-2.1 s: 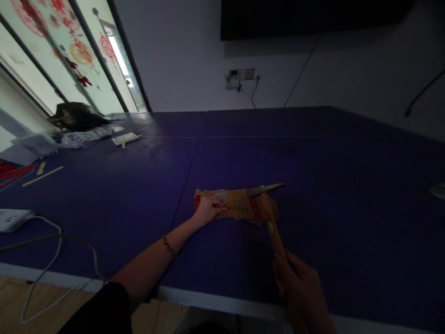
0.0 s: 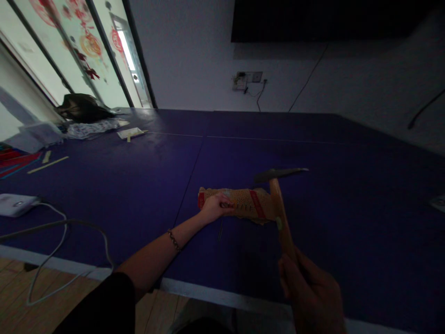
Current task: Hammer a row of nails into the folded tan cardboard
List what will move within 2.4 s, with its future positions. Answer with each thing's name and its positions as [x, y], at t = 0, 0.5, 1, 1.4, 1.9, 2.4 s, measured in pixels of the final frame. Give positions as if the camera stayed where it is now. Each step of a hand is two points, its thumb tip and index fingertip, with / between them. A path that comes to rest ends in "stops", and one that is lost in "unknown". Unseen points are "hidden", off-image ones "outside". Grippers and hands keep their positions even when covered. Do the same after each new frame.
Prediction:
wooden-handled hammer: [284, 227] [276, 240] [275, 246] stops
left hand: [232, 211]/[231, 208] [230, 209]/[230, 208] [223, 213]/[224, 190] [208, 227]/[209, 230] [210, 227]/[209, 229] [207, 232]/[208, 235]
right hand: [279, 258]/[273, 254] [275, 248]/[272, 260] [270, 245]/[269, 260] [268, 253]/[266, 260] [268, 255]/[263, 258] [268, 254]/[267, 263]

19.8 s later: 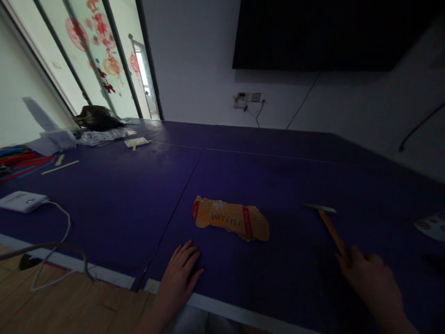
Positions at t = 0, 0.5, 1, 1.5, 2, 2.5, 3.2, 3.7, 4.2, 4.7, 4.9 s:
wooden-handled hammer: [337, 239] [344, 252] stops
folded tan cardboard: [230, 218] [231, 219] [231, 219] [229, 218] [229, 218] [228, 217] [230, 218] [224, 219] [221, 228] [234, 245] [245, 246]
left hand: [199, 268]/[202, 254] [215, 224]/[217, 206] [213, 228]/[218, 212] [213, 227]/[219, 214] [206, 215]/[210, 203] [196, 202]/[199, 203] [223, 195]/[213, 205] [219, 209]/[210, 213] [212, 219]/[210, 218] [220, 240]/[223, 232] [230, 242]/[233, 234]
right hand: [337, 252]/[344, 251] [267, 226]/[260, 218] [266, 225]/[260, 218] [257, 229]/[249, 225] [257, 231]/[252, 222] [267, 229]/[262, 225] [237, 249]/[235, 241] [243, 239]/[242, 234] [259, 239]/[250, 246] [313, 299]/[303, 288] [326, 306]/[317, 293]

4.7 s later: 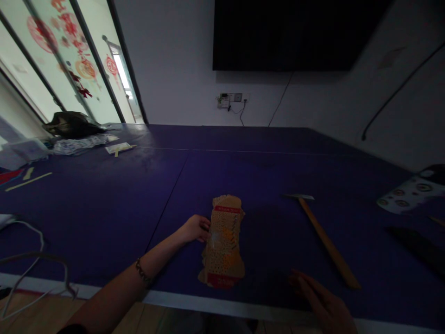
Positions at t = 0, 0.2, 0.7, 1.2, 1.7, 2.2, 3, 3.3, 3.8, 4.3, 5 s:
wooden-handled hammer: [321, 234] [321, 234] [321, 234] [321, 234] [323, 237] [320, 235] [320, 232] [321, 232] [319, 231] [316, 221] [316, 221]
folded tan cardboard: [224, 241] [235, 241] [245, 240] [259, 241] [280, 238] [283, 236] [293, 233] [296, 232] [298, 231] [301, 228] [294, 218]
left hand: [211, 238]/[213, 230] [220, 239]/[223, 231] [230, 239]/[232, 229] [245, 240]/[245, 229] [266, 238]/[265, 228] [270, 235]/[269, 227] [279, 228]/[279, 226] [282, 223]/[281, 225] [286, 226]/[284, 226] [236, 242]/[242, 235] [213, 248]/[226, 239]
right hand: [298, 281]/[290, 273] [310, 286]/[303, 275] [318, 290]/[309, 281] [324, 293]/[316, 284] [347, 299]/[345, 293] [345, 284]/[339, 274] [338, 267]/[332, 260] [340, 266]/[334, 259] [339, 265]/[335, 257] [311, 266]/[300, 261] [208, 259]/[197, 248]

